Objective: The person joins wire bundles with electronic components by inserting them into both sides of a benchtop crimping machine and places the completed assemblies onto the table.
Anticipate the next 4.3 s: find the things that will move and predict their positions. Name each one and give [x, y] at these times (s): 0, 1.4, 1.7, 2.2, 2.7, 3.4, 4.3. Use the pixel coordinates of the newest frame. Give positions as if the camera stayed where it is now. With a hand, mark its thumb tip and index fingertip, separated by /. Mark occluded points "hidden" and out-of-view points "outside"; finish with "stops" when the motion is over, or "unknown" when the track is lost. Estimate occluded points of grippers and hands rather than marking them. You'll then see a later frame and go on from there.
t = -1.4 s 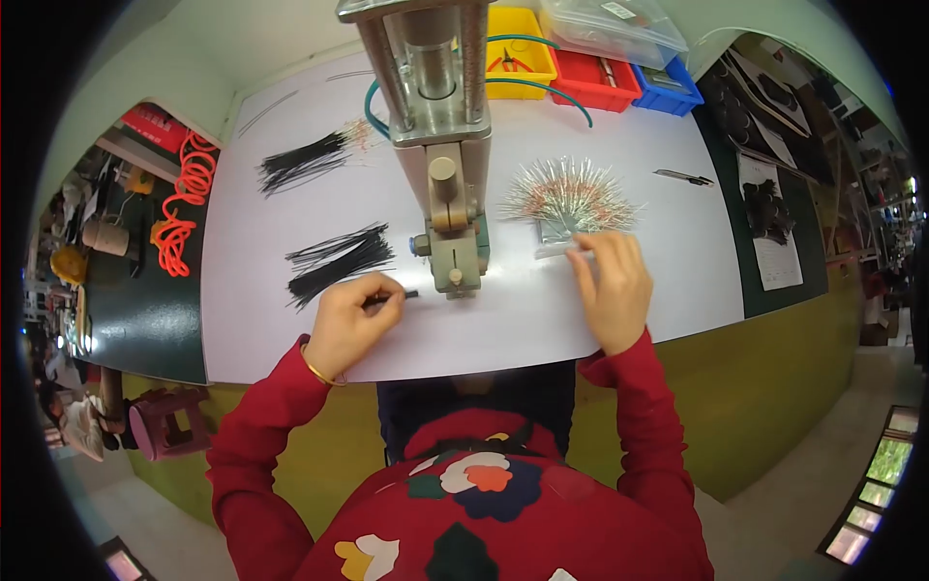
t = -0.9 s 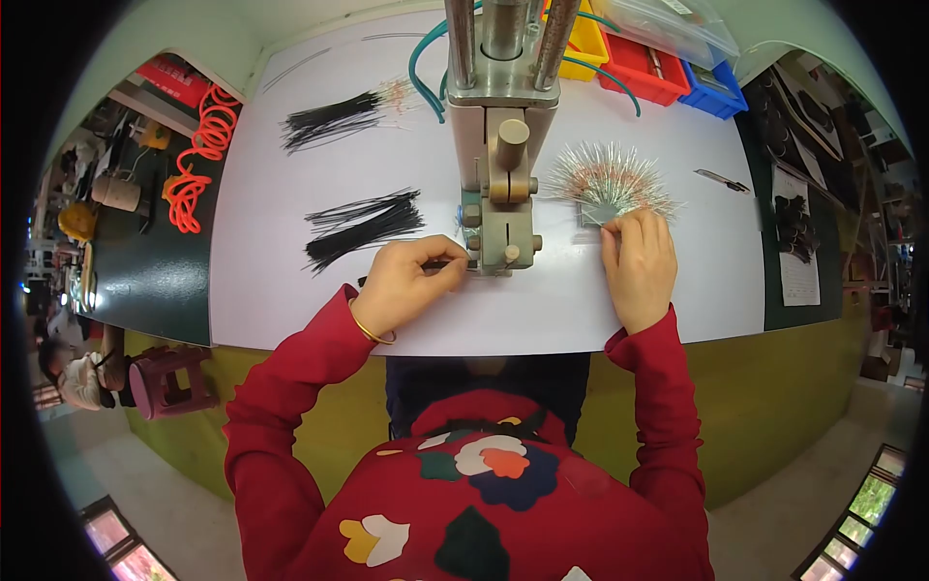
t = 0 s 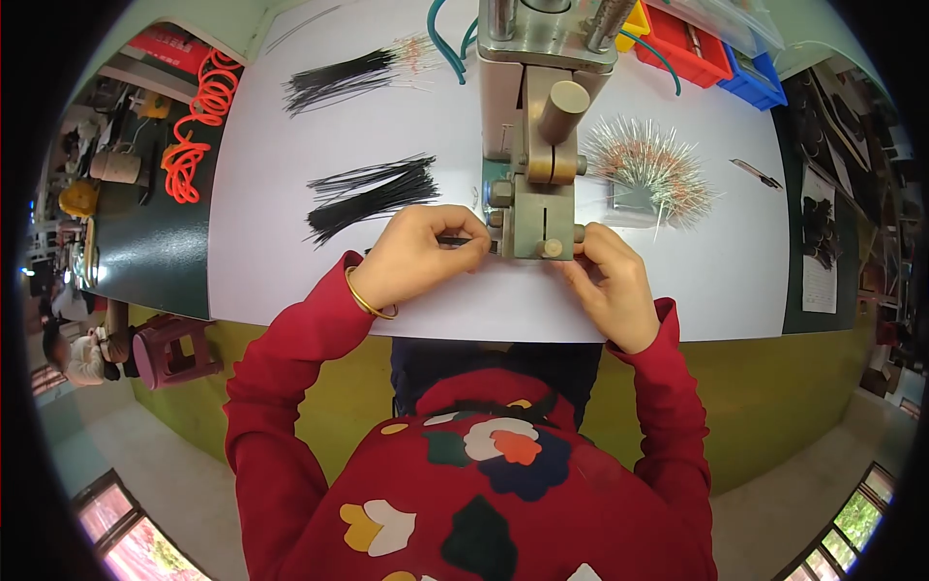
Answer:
small bunch of black wires: [449, 241] [462, 245] [464, 244] [468, 248] [461, 246] [457, 245] hidden
thin silver-leaded component: [546, 263] hidden hidden hidden [570, 261] [574, 259] hidden
left hand: [475, 253]/[478, 252] [493, 261]/[495, 264] [493, 260]/[495, 263] [499, 266]/[507, 266] [487, 265]/[495, 267] [487, 264]/[489, 268] [482, 282]/[484, 284]
right hand: [561, 260]/[566, 254] [547, 252]/[552, 252] [544, 254]/[552, 255] [543, 254]/[550, 257] [615, 212]/[616, 198] [628, 194]/[634, 186] [701, 177]/[685, 166]

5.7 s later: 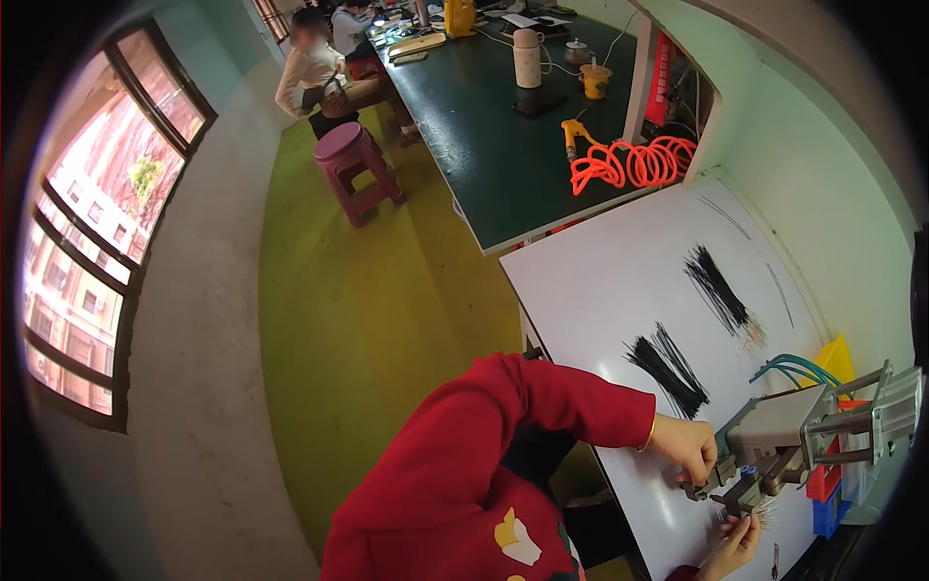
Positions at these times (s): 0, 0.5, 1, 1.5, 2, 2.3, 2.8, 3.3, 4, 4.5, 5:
thin silver-leaded component: hidden hidden hidden hidden hidden hidden [701, 513] [693, 500] [686, 499] stops
left hand: [695, 483]/[690, 485] [696, 481]/[691, 484] [699, 479]/[694, 481] [699, 471]/[697, 475] [700, 464]/[699, 468] [698, 462]/[698, 467] [702, 457]/[694, 462] [702, 460]/[695, 465] [700, 464]/[694, 468] [700, 466]/[693, 470] [702, 459]/[695, 464]
right hand: [746, 517]/[745, 511] [746, 515]/[740, 514] [739, 515]/[733, 514] [728, 523]/[731, 516] [717, 531]/[716, 525] [719, 528]/[716, 523] [709, 530]/[706, 522] [697, 513]/[697, 505] [689, 509]/[692, 509] [690, 511]/[692, 510] [690, 521]/[698, 518]

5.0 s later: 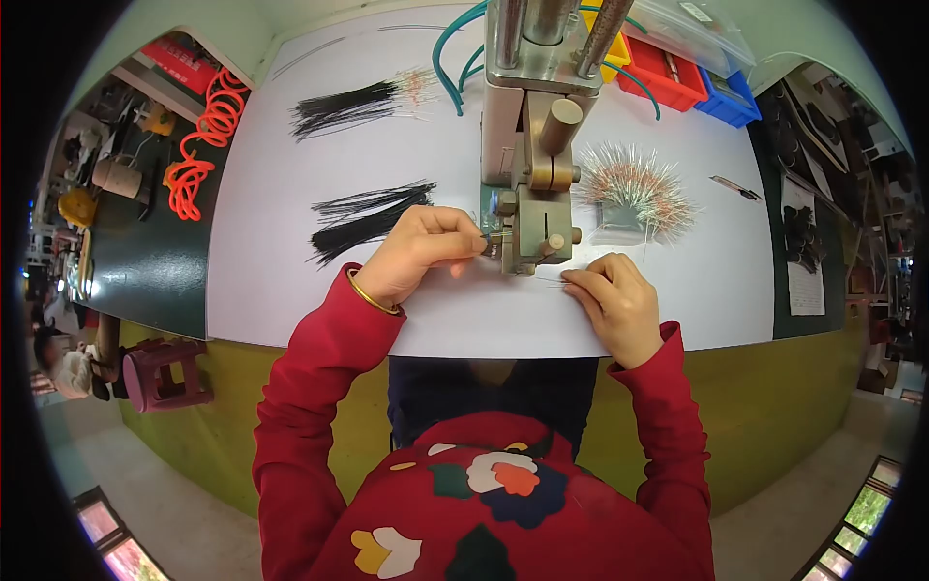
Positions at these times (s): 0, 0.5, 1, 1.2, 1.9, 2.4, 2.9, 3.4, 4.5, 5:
small bunch of black wires: [453, 238] [452, 241] [454, 241] [453, 242] [459, 245] [463, 245] [465, 247] [466, 248] [471, 248] [473, 249]
left hand: [475, 244]/[477, 256] [476, 247]/[478, 259] [477, 247]/[478, 259] [478, 249]/[478, 260] [490, 257]/[485, 265] [491, 262]/[488, 270] [492, 262]/[490, 269] [493, 264]/[491, 271] [497, 263]/[498, 269] [499, 265]/[500, 270]
right hand: [576, 285]/[578, 274] [564, 282]/[561, 276] [553, 277]/[553, 271] [552, 275]/[551, 271] [552, 278]/[554, 275] [544, 272]/[546, 269] stops

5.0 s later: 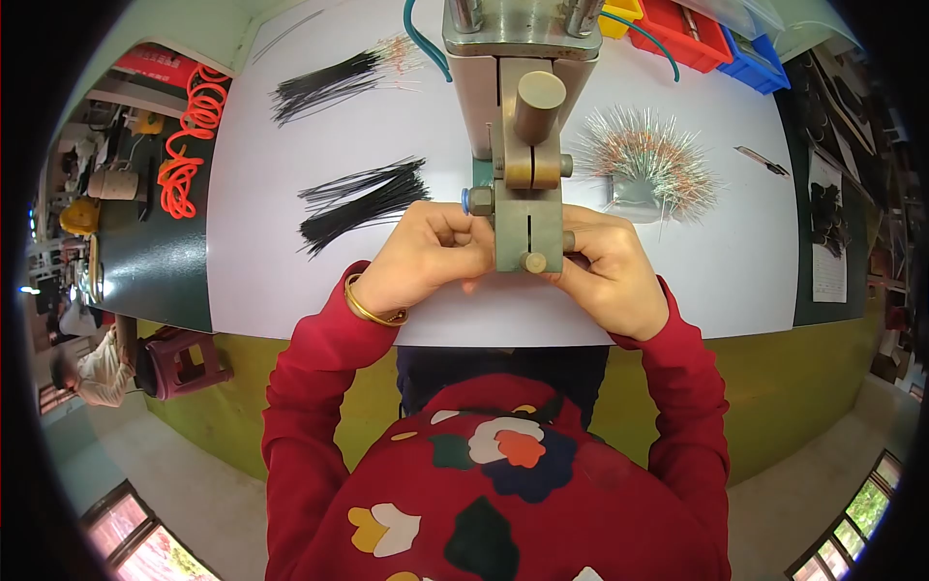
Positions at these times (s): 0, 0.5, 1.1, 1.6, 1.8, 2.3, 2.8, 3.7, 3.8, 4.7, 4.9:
small bunch of black wires: [459, 241] [453, 255] [457, 258] [456, 237] [456, 230] [452, 227] [454, 228] [456, 236] [454, 237] [373, 280] [375, 280]
left hand: [489, 258]/[490, 264] [490, 266]/[488, 271] [491, 263]/[489, 268] [490, 254]/[484, 267] [481, 238]/[479, 258] [477, 238]/[478, 256] [476, 246]/[477, 257] [485, 248]/[483, 256] [484, 251]/[482, 259] [395, 278]/[396, 271] [364, 277]/[365, 270]
right hand: [535, 260]/[539, 259] [536, 264]/[538, 261] [538, 258]/[541, 260] [624, 211]/[612, 209] [688, 212]/[683, 206] [652, 219]/[652, 215] [567, 266]/[574, 263] [557, 265]/[561, 264] [575, 261]/[577, 257] [641, 267]/[642, 248] [642, 271]/[642, 253]

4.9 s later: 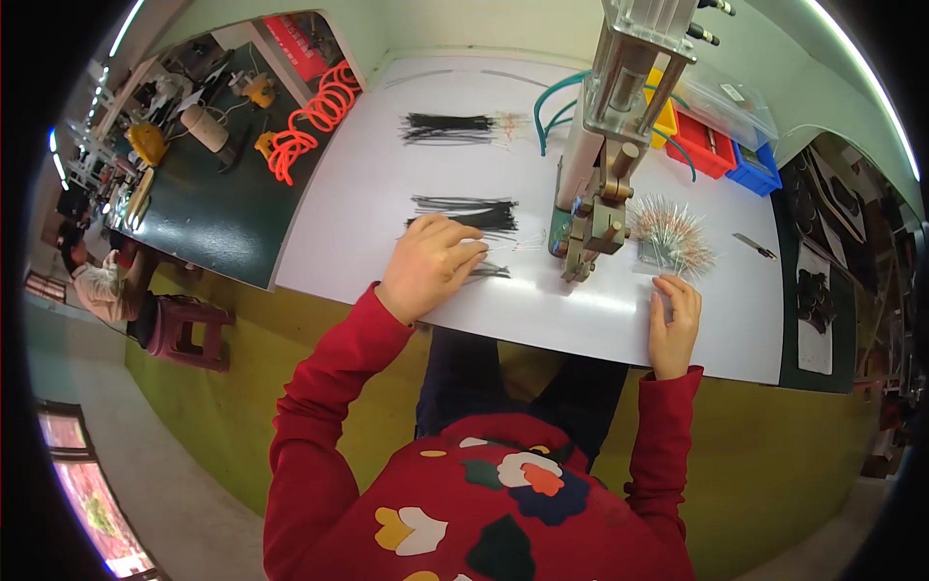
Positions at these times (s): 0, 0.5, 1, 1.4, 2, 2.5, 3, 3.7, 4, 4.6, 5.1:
left hand: [480, 252]/[482, 246] [484, 156]/[481, 124] [111, 473]/[65, 329] unknown

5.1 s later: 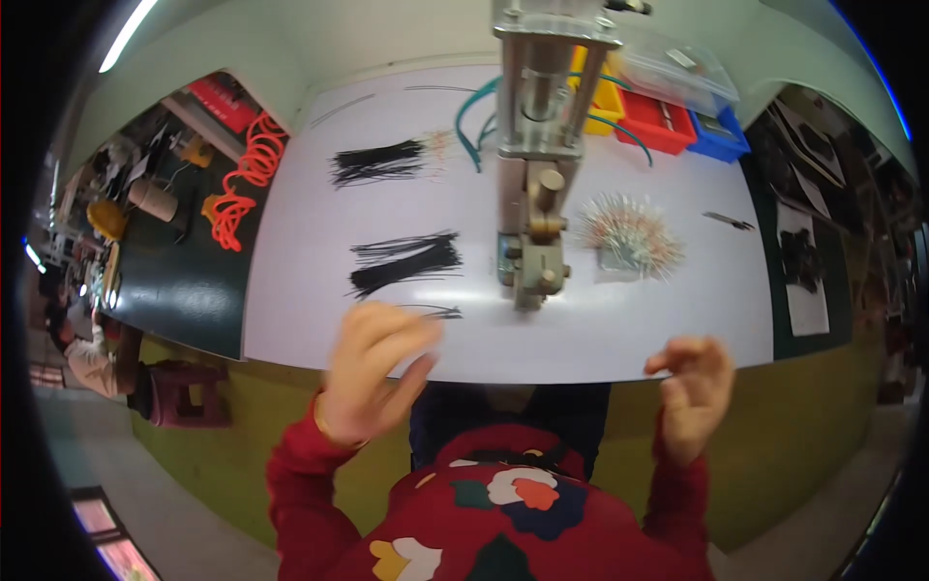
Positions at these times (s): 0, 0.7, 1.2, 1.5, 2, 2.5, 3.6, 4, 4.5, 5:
small bunch of black wires: [424, 312] [450, 340] [459, 346] [456, 359] [462, 379] [497, 332] [461, 301] [467, 299] [473, 297] [477, 300]
left hand: [413, 376]/[409, 344] [446, 341]/[443, 335] [450, 356]/[448, 343] [452, 377]/[452, 356] [458, 380]/[461, 371] [499, 338]/[502, 331] [478, 302]/[483, 297] [492, 305]/[492, 304] [497, 305]/[498, 305] [502, 311]/[502, 313]
right hand: [664, 389]/[709, 332] [497, 369]/[490, 348] [491, 360]/[493, 345] [486, 380]/[483, 356] [494, 387]/[493, 377] [589, 333]/[590, 321] [572, 310]/[572, 306] [561, 309]/[562, 306] stops

